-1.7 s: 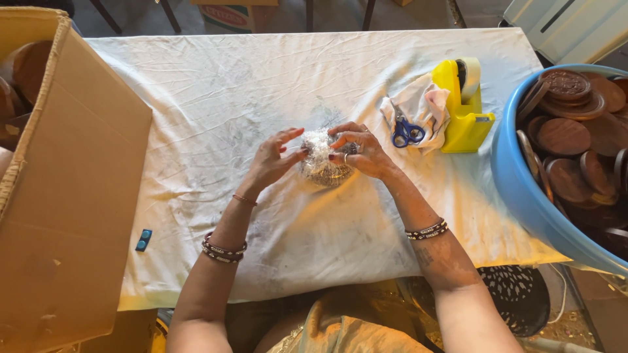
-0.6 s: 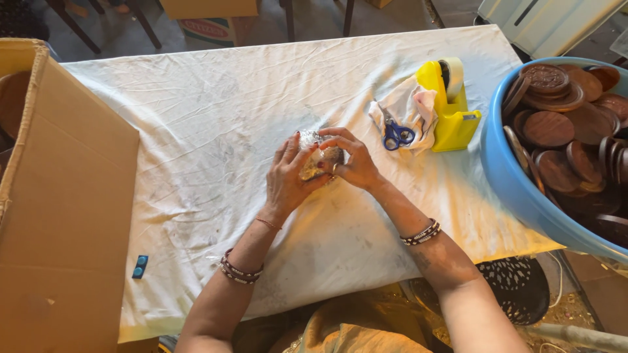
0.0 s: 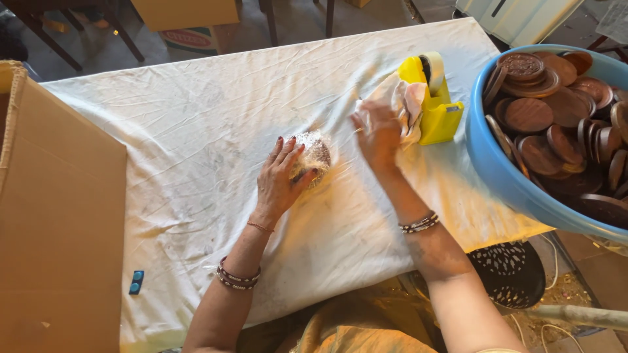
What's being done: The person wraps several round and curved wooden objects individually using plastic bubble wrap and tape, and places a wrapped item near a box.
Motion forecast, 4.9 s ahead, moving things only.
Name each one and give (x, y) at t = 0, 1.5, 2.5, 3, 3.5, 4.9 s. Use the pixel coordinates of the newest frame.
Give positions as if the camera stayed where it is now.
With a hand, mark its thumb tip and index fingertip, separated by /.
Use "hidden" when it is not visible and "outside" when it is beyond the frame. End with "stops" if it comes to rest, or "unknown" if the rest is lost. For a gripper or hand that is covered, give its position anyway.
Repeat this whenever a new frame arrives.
yellow tape dispenser: (430, 101) (418, 92) (421, 97) (409, 104) (411, 105) (413, 108)
stained white rag: (400, 105) (334, 123) stops
right hand: (352, 116)/(362, 107) (424, 105)/(456, 82) (422, 119)/(470, 104) (402, 122)/(445, 104) (433, 97)/(427, 105) (432, 131)/(428, 146)

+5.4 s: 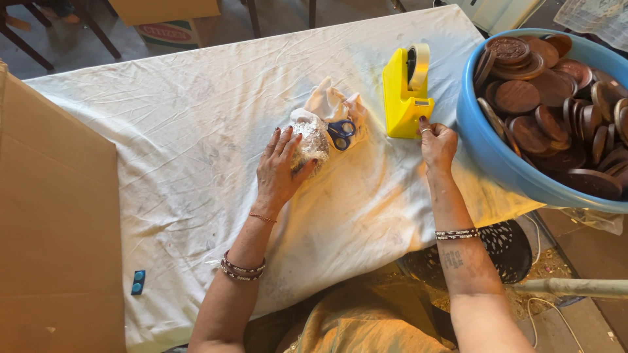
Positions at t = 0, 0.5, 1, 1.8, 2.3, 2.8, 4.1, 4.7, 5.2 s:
left hand: (313, 162)/(299, 136) (313, 162)/(299, 137) (313, 161)/(301, 138) (312, 159)/(299, 137) (311, 160)/(300, 138) (312, 161)/(301, 138) (314, 164)/(300, 140) (309, 164)/(290, 137) (296, 156)/(293, 142)
right hand: (421, 116)/(420, 134) (424, 116)/(420, 131) (424, 117)/(421, 130) (426, 120)/(423, 130) (428, 119)/(419, 129) (319, 105)/(312, 112) (302, 122)/(298, 126) (306, 139)/(309, 147) (307, 144)/(309, 154)

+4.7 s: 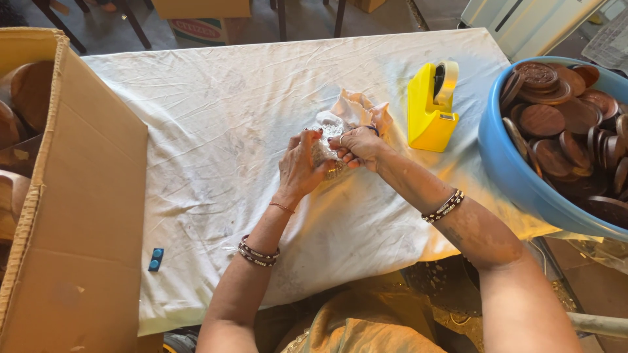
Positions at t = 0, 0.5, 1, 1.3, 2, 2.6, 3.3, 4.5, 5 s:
bubble-wrapped round wooden bowl: (329, 148) (330, 149) (330, 151) (330, 152) (328, 151) (329, 149) (326, 149) (317, 123) (313, 122)
left hand: (333, 164)/(318, 136) (321, 155)/(319, 142) (321, 157)/(320, 137) (322, 154)/(318, 137) (324, 150)/(318, 139) (333, 163)/(317, 137) (335, 178)/(315, 133) (298, 136)/(291, 126) (299, 137)/(289, 125)
right hand: (331, 140)/(332, 148) (330, 145)/(331, 156) (328, 151)/(341, 172) (328, 158)/(345, 170) (334, 165)/(354, 167) (349, 139)/(353, 147) (347, 123)/(345, 135) (341, 125)/(337, 119) (344, 123)/(336, 119)

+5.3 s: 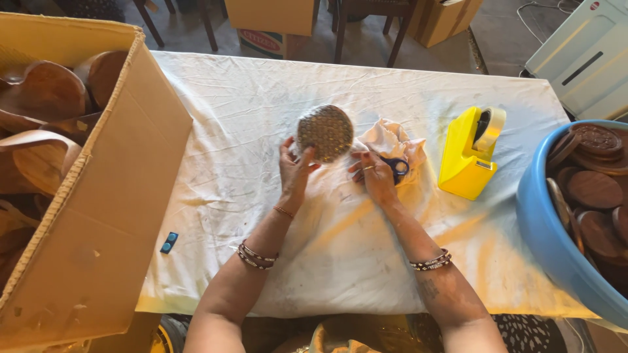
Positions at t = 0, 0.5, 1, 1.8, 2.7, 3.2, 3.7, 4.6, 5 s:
bubble-wrapped round wooden bowl: (325, 134) (310, 121) (276, 70) (236, 49) (226, 44) (229, 47) (220, 72) stops
stained white rag: (392, 146) (392, 146) (392, 146) (392, 146) (392, 146) (392, 146) (392, 146) (395, 149) (440, 142)
left hand: (312, 147)/(297, 136) (291, 128)/(275, 123) (254, 77)/(244, 77) (214, 66)/(206, 74) (236, 71)/(188, 61) (239, 77)/(186, 64) (228, 107)/(195, 90) (362, 276)/(359, 234) (404, 302)/(415, 280)
right hand: (370, 151)/(359, 147) (354, 158)/(352, 163) (353, 162)/(353, 164) (350, 165)/(352, 163) (350, 165)/(352, 164) (350, 164)/(352, 163) (336, 169)/(338, 166) (415, 154)/(419, 141) (451, 156)/(462, 143)

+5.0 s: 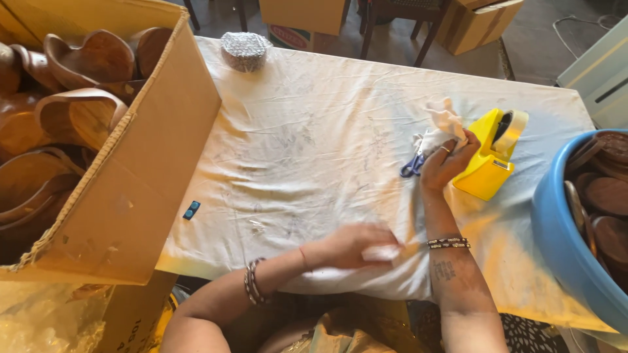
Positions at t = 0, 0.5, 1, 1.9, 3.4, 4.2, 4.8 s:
stained white rag: (441, 127) (422, 138) (383, 136) (265, 313) (352, 131) (384, 153) (303, 282)
blue-handled scissors: (413, 165) (382, 162) (306, 118) stops
left hand: (391, 267)/(403, 248) (385, 181)/(385, 160) (271, 139)/(262, 119) (201, 215)/(214, 188) (200, 211)/(209, 184) (202, 214)/(213, 192) (203, 212)/(214, 192)
right hand: (451, 141)/(462, 129) (444, 146)/(451, 128) (367, 166)/(373, 142) (289, 309)/(265, 317) (354, 137)/(359, 122) (411, 169)/(395, 158) (330, 287)/(316, 284)

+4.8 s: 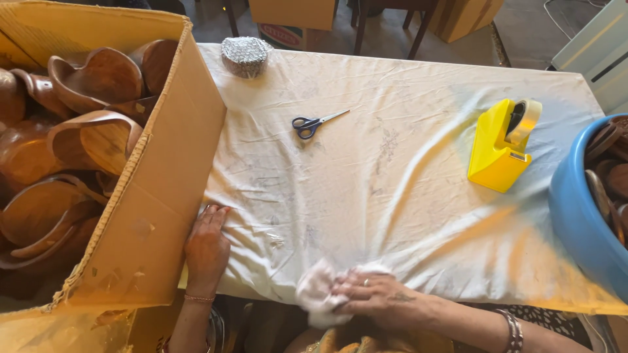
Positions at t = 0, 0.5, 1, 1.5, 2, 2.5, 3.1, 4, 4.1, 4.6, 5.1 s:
stained white rag: (325, 292) (249, 181) (284, 261) (318, 168) (319, 169) (320, 167) (317, 170) (380, 132) (357, 143) (387, 131) (376, 133)
curved wooden bowl: (9, 96) (9, 96) (9, 96) (9, 96) (9, 96) outside outside (353, 148) (356, 149) (371, 155) (377, 163)
left hand: (216, 229)/(225, 207) (212, 228)/(215, 195) (213, 225)/(221, 202) (220, 223)/(224, 206) (180, 189)/(161, 161) unknown
right hand: (353, 295)/(339, 294) (273, 192)/(256, 185) (304, 258)/(292, 259) (330, 192)/(324, 173) (331, 193)/(325, 173) (331, 191)/(326, 173) (327, 194)/(323, 174) (385, 153)/(391, 139) (370, 159)/(377, 140) (391, 143)/(387, 136) (397, 139)/(388, 136)

